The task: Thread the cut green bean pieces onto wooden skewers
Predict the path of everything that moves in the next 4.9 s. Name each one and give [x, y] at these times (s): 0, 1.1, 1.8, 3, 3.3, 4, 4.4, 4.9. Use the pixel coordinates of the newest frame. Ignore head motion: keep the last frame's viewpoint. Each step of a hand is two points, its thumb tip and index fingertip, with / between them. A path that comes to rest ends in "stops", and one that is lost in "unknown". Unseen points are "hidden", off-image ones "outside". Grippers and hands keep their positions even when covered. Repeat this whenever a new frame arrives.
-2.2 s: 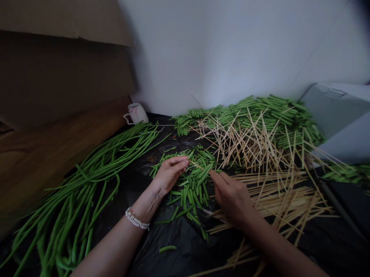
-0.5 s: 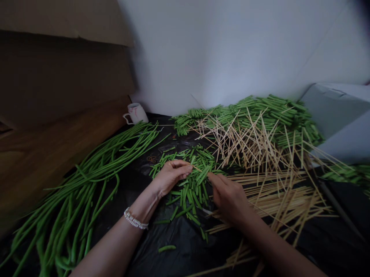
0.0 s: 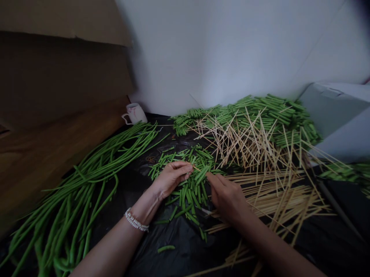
wooden skewer: [202, 172] [209, 165] [204, 167] [202, 169] [202, 169] [202, 170] stops
cut green bean piece: [194, 168] [205, 164] [201, 165] [200, 168] stops
cut green bean piece: hidden [198, 182] [185, 155] [188, 159] [187, 160] [189, 162] [191, 164] [192, 165]
left hand: [193, 167]/[192, 165] [203, 182]/[203, 179] [185, 158]/[186, 158] [187, 160]/[187, 158] [187, 161]/[186, 158] [190, 162]/[189, 161] [192, 164]/[190, 163] [193, 166]/[191, 165]
right hand: [214, 183]/[205, 174] [220, 175]/[212, 168] [218, 178]/[209, 171] [216, 180]/[207, 172] [215, 181]/[207, 173] [215, 182]/[206, 175] stops

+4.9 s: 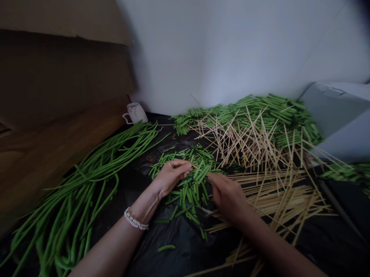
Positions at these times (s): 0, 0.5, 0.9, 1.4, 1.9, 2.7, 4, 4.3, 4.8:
wooden skewer: [202, 172] [202, 173] [202, 172] [209, 165] [208, 165] [204, 168] stops
cut green bean piece: [200, 170] [200, 172] [200, 170] [206, 163] [205, 164] [202, 167] hidden hidden hidden
cut green bean piece: [193, 165] [197, 171] [197, 170] [204, 162] [203, 163] [199, 166] hidden hidden hidden
left hand: [193, 165]/[192, 165] [197, 171]/[196, 171] [199, 172]/[197, 172] [204, 188]/[209, 186] [207, 192]/[209, 190] [188, 160]/[189, 158] [190, 162]/[189, 161] [192, 163]/[191, 163] [193, 165]/[192, 165]
right hand: [214, 183]/[205, 177] [214, 183]/[205, 179] [213, 183]/[205, 181] [221, 175]/[213, 169] [219, 175]/[212, 170] [217, 180]/[208, 172] stops

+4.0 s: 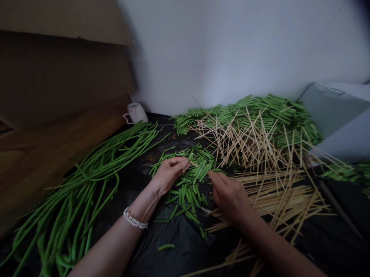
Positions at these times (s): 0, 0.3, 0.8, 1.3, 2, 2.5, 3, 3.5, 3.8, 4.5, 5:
cut green bean piece: [189, 162] [190, 162] [192, 163] [194, 166] [196, 167] [200, 162] [200, 163] [196, 165] stops
left hand: [190, 162]/[189, 161] [191, 162]/[191, 163] [193, 164]/[192, 164] [194, 165]/[193, 165] [196, 167]/[195, 168] [197, 175]/[196, 174] [189, 194]/[195, 192] [187, 160]/[185, 156] [186, 159]/[186, 157] [189, 162]/[189, 160] [189, 161]/[190, 160]
right hand: [216, 181]/[206, 173] [217, 182]/[208, 173] [217, 182]/[207, 173] [215, 181]/[206, 182] [214, 180]/[206, 182] [218, 175]/[209, 171] [217, 176]/[209, 173] [214, 178]/[205, 175] [214, 181]/[204, 176] [213, 182]/[204, 179] [214, 180]/[205, 175]

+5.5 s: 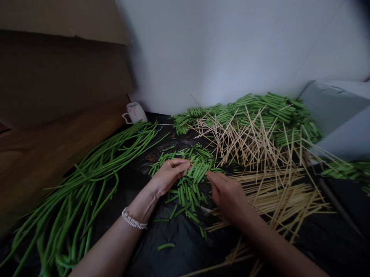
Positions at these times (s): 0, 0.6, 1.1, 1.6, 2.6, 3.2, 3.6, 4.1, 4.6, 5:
wooden skewer: [202, 171] [196, 154] [260, 113] hidden hidden hidden hidden hidden hidden hidden
cut green bean piece: [195, 167] [158, 142] hidden hidden hidden hidden hidden hidden hidden hidden
cut green bean piece: [191, 164] [155, 141] hidden hidden hidden hidden hidden hidden hidden hidden
left hand: [192, 164]/[191, 163] [163, 143]/[164, 144] [160, 143]/[170, 142] [170, 148]/[175, 147] [204, 172]/[205, 173] [201, 170]/[202, 171] stops
right hand: [213, 181]/[204, 176] [227, 169]/[216, 160] [247, 147]/[252, 137] [234, 156]/[229, 158] unknown

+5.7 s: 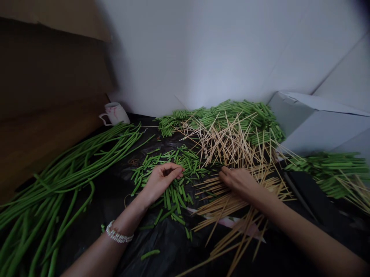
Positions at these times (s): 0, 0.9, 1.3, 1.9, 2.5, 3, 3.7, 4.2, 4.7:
wooden skewer: [219, 177] [190, 181] [187, 177] [184, 172] [188, 169] [193, 165] [189, 168] [188, 170] [188, 172]
cut green bean piece: hidden hidden hidden hidden hidden [184, 193] [177, 164] [178, 166] [180, 169]
left hand: [184, 170]/[184, 171] [175, 161]/[175, 163] [167, 160]/[166, 162] [167, 171]/[167, 172] [177, 168]/[176, 161] [181, 194]/[190, 192] [178, 166]/[178, 164] [178, 167]/[180, 165] [180, 170]/[182, 168]
right hand: [227, 177]/[225, 180] [195, 187]/[193, 191] [144, 263]/[126, 260] [196, 180]/[188, 171] [203, 179]/[192, 168] [205, 175]/[196, 165] [204, 177]/[192, 167] [203, 180]/[191, 170] [201, 182]/[190, 171]

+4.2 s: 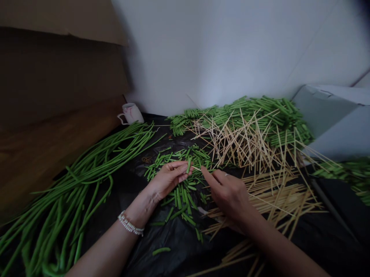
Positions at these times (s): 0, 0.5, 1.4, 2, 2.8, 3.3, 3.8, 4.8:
cut green bean piece: [189, 165] [191, 168] [194, 169] [200, 166] [201, 165] [199, 168] [198, 168] [197, 172]
cut green bean piece: hidden hidden hidden hidden [186, 163] [184, 160] [185, 160] [194, 171]
left hand: [190, 167]/[191, 164] [192, 169]/[193, 167] [194, 171]/[193, 169] [192, 187]/[195, 184] [187, 168]/[188, 166] [185, 163]/[187, 159] [185, 163]/[187, 160] [194, 173]/[192, 172]

